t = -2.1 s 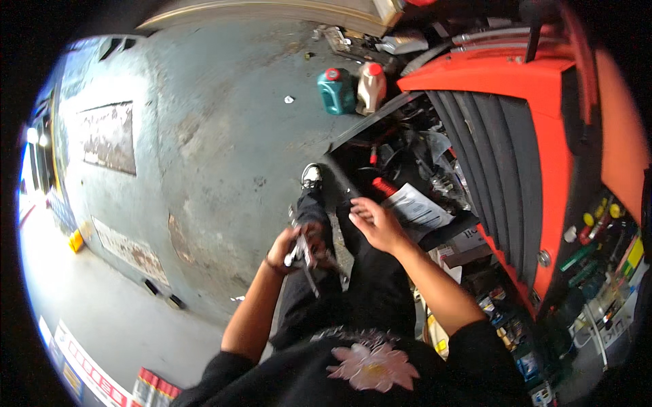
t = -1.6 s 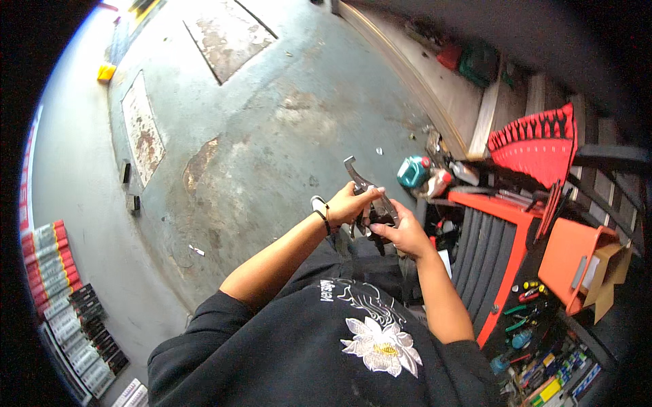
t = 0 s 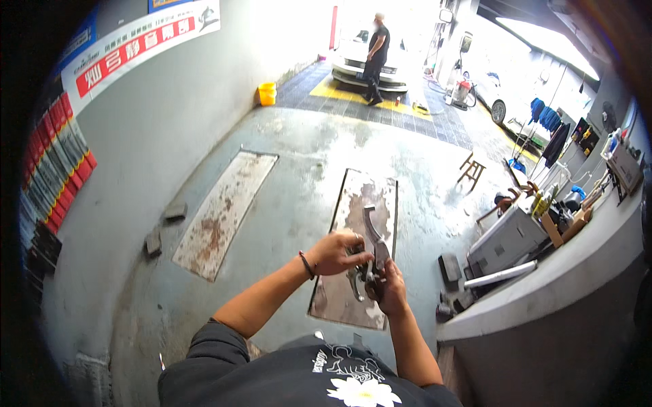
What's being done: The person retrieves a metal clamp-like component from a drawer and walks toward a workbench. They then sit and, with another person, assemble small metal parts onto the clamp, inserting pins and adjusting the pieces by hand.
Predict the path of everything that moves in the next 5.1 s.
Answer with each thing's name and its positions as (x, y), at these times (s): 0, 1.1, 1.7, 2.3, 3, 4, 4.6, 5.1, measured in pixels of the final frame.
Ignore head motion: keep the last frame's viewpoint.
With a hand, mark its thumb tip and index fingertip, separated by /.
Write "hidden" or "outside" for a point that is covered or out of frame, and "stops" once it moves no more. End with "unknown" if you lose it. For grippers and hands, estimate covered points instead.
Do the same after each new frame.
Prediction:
large metal gear puller: (367, 265) (367, 70) (371, 114) (361, 159) (356, 151) (400, 79) (398, 64) (403, 63)
small flat metal link plate: hidden hidden hidden (372, 179) (368, 173) (409, 79) (407, 65) (413, 65)
left hand: (370, 258)/(357, 250) (370, 60)/(363, 62) (368, 111)/(363, 110) (361, 157)/(359, 154) (357, 150)/(355, 149) (400, 73)/(396, 76) (401, 58)/(396, 61) (406, 56)/(402, 60)
right hand: (391, 259)/(376, 260) (405, 171)/(397, 177) (424, 213)/(421, 219) (377, 185)/(378, 184) (369, 178)/(368, 179) (405, 78)/(402, 79) (403, 64)/(401, 64) (408, 63)/(406, 62)

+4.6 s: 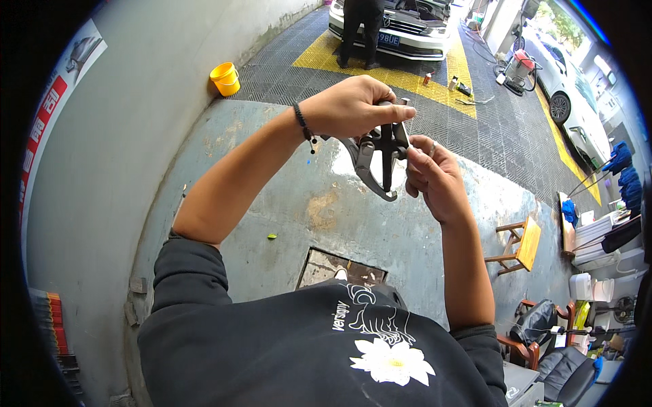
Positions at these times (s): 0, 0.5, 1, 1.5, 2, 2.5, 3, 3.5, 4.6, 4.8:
large metal gear puller: (385, 148) (421, 111) (460, 94) (461, 90) (464, 79) (433, 118) (387, 241) (344, 322) outside outside
small flat metal link plate: (431, 152) (463, 124) (483, 126) (490, 103) (492, 85) (464, 110) (391, 197) (331, 272) outside outside
left hand: (410, 115)/(382, 126) (443, 80)/(420, 94) (473, 74)/(455, 81) (480, 70)/(454, 73) (439, 53)/(437, 64) (425, 101)/(424, 100) (379, 236)/(376, 235) (327, 323)/(325, 312) outside outside
right hand: (414, 148)/(405, 142) (446, 116)/(438, 103) (461, 108)/(471, 94) (473, 87)/(467, 81) (478, 72)/(467, 67) (442, 109)/(436, 105) (381, 212)/(376, 225) (333, 264)/(333, 275) outside outside

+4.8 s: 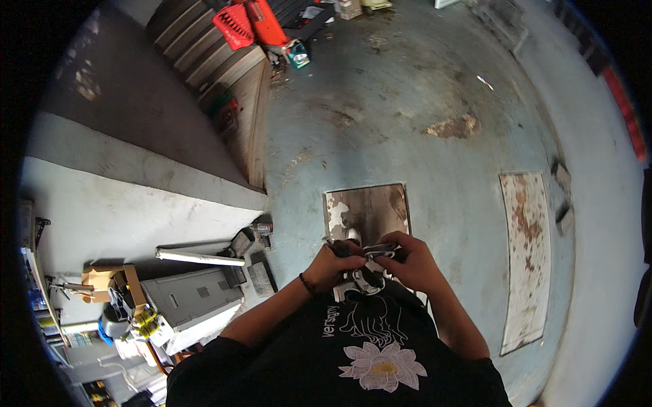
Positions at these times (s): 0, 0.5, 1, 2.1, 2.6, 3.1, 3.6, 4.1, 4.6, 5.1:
large metal gear puller: (363, 269) (330, 91) (335, 25) (309, 16) (330, 11) (321, 14) (311, 23) (312, 26) stops
small flat metal link plate: (383, 248) (348, 78) (331, 16) hidden hidden hidden hidden hidden hidden hidden
left hand: (363, 261)/(363, 253) (293, 71)/(337, 81) (335, 21)/(342, 28) (304, 17)/(309, 17) (323, 14)/(327, 14) (315, 18)/(319, 17) (304, 27)/(307, 26) stops
right hand: (381, 258)/(382, 243) (348, 82)/(347, 79) (332, 17)/(330, 18) outside (354, 11)/(356, 16) outside (311, 19)/(303, 18) (322, 11)/(318, 9) (310, 12)/(305, 11) (333, 9)/(330, 11)

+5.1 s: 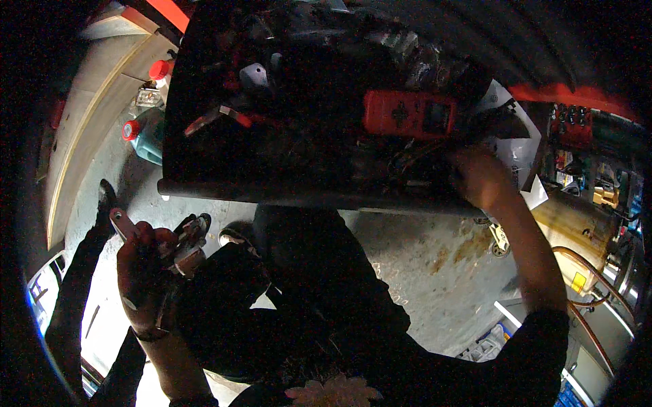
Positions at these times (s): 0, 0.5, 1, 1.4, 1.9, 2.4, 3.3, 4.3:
large metal gear puller: (173, 256) (181, 272) (183, 268) (189, 274) (149, 279) (152, 300) (160, 301) (150, 332)
red alligator clamp with cable: (239, 117) (239, 117) (239, 117) (255, 109) (384, 149) (404, 192) hidden (333, 205)
long metal pliers: (206, 120) (206, 120) (206, 120) (206, 120) (206, 120) (206, 120) (242, 115) (179, 160)
clear plastic bag with black cable: hidden hidden hidden hidden (250, 37) (250, 37) (250, 37) (187, 49)
left hand: (135, 242)/(151, 235) (151, 274)/(151, 236) (149, 264)/(151, 229) (140, 251)/(163, 240) (107, 272)/(113, 252) (109, 296)/(118, 279) (116, 292)/(127, 272) (112, 324)/(120, 305)
right hand: (464, 174)/(453, 158) (404, 133)/(404, 125) (421, 108)/(426, 68) (297, 129)/(267, 97) (411, 160)/(399, 131) (424, 214)/(421, 182) (305, 148)/(294, 123) (280, 43)/(279, 8)

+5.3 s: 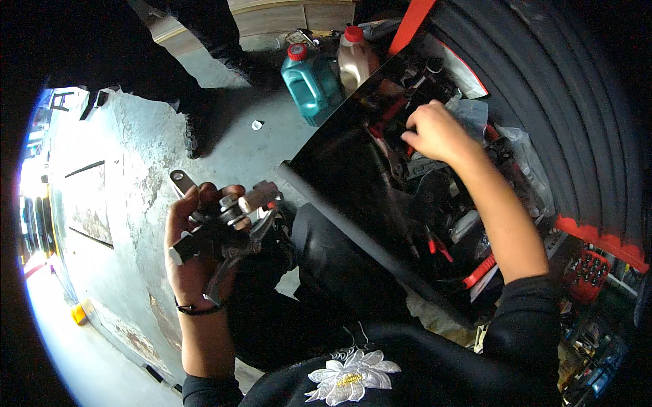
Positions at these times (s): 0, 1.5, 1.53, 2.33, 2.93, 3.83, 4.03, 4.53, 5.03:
large metal gear puller: (228, 230) (252, 240) (251, 241) (250, 248) (250, 250) (279, 244) (285, 239) (296, 215) (317, 240)
red-handled ratchet wrench: (392, 110) (392, 110) (392, 110) (461, 101) (477, 111) stops
small one-jaw gear puller: hidden hidden hidden hidden hidden (409, 98) (469, 93) (504, 63) (515, 128)
left hand: (181, 197)/(202, 191) (215, 198)/(237, 200) (214, 198)/(236, 199) (211, 206)/(229, 216) (212, 212)/(236, 216) (244, 195)/(265, 202) (249, 199)/(272, 202) (270, 181)/(292, 180) (263, 178)/(294, 187)
right hand: (409, 133)/(417, 128) (410, 114)/(416, 83) (411, 117)/(416, 83) (444, 132)/(454, 131) (400, 115)/(409, 106) (408, 108)/(405, 99) (492, 98)/(471, 83) (547, 76)/(517, 39) (536, 140)/(524, 113)

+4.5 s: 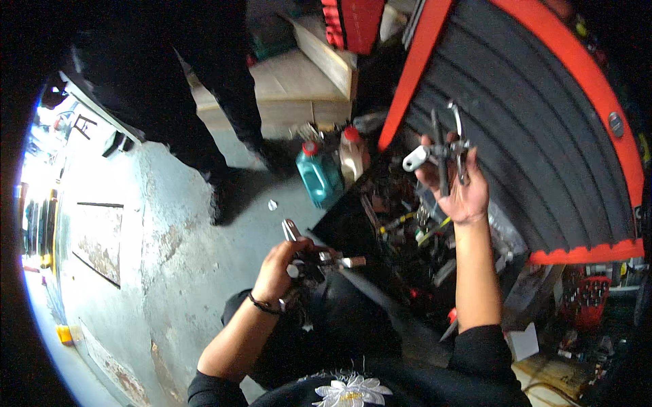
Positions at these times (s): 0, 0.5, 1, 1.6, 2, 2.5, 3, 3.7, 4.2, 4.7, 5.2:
large metal gear puller: (314, 265) (332, 266) (438, 244) (417, 255) stops
small one-jaw gear puller: (443, 151) (465, 192) (503, 197) (437, 203) (355, 220) (315, 276) (303, 269) (328, 253) stops
loose curved metal puller jaw: hidden hidden hidden hidden hidden hidden hidden (363, 211) (320, 236) (331, 233) (328, 233)
left hand: (296, 242)/(310, 243) (303, 232)/(318, 239) (440, 249)/(428, 247) (409, 235)/(406, 209) (337, 215)/(362, 217) (304, 255)/(335, 258) (296, 251)/(321, 250) (322, 235)/(345, 234) (309, 228)/(333, 225) (310, 222)/(334, 220) (316, 224)/(341, 221)
right hand: (475, 149)/(450, 132) (484, 196)/(469, 179) (524, 205)/(512, 184) (468, 202)/(442, 188) (352, 248)/(362, 215) (402, 203)/(399, 192) (402, 203)/(401, 193) (383, 227)/(379, 225) (333, 256)/(334, 241) (348, 252)/(344, 241) (344, 252)/(336, 238)

